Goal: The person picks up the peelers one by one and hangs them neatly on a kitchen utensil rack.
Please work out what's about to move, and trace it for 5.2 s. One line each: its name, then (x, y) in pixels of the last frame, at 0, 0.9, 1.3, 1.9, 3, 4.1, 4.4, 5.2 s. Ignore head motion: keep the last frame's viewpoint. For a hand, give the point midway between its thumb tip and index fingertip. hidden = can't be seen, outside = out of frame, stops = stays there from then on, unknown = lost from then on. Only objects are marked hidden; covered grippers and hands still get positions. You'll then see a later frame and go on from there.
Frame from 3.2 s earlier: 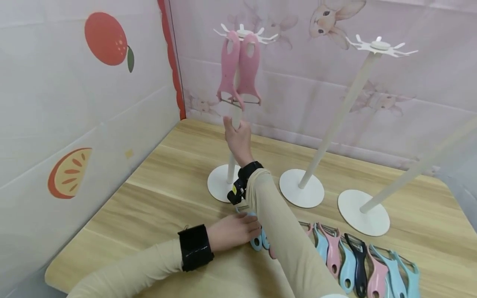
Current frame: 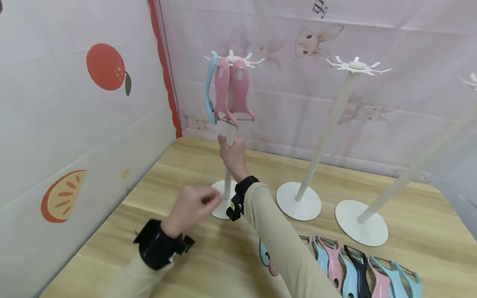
light blue peeler: (264, 253) hidden hidden (239, 250) (187, 90) (210, 83) (211, 83) (216, 86)

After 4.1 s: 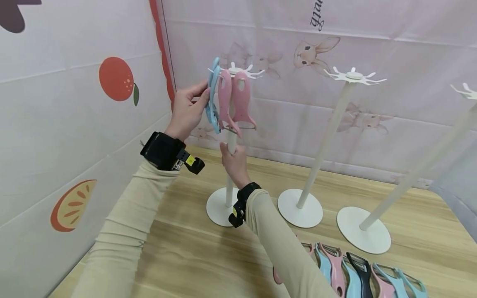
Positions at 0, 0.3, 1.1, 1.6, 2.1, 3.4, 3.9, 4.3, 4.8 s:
pink peeler: (277, 276) (277, 276) (277, 276) (277, 276) (277, 276) (281, 284) (279, 280) (270, 271) (247, 277)
left hand: (208, 84) (211, 84) (208, 133) (220, 213) (249, 256) (269, 263) (265, 257) (257, 265) (237, 273)

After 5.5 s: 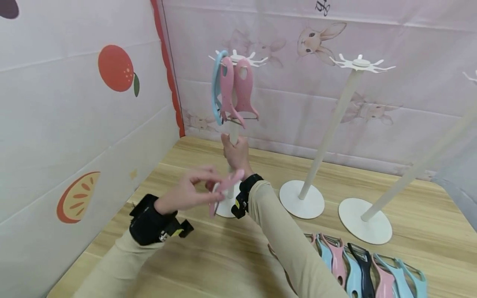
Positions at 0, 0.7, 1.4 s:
pink peeler: (226, 187) (180, 62) (229, 56)
left hand: (223, 194) (185, 66) (221, 69)

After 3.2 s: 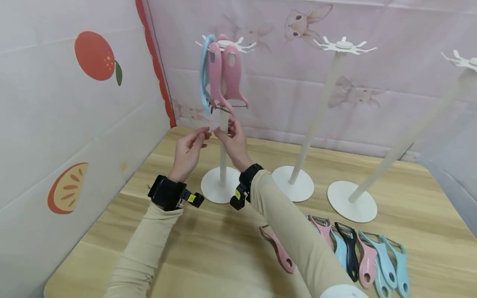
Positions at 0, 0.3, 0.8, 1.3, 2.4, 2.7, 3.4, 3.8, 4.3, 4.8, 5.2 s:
pink peeler: (278, 248) (278, 248) (278, 248) (278, 248) (282, 253) (274, 257) (317, 128) (318, 71) (316, 70) (313, 75) (313, 75)

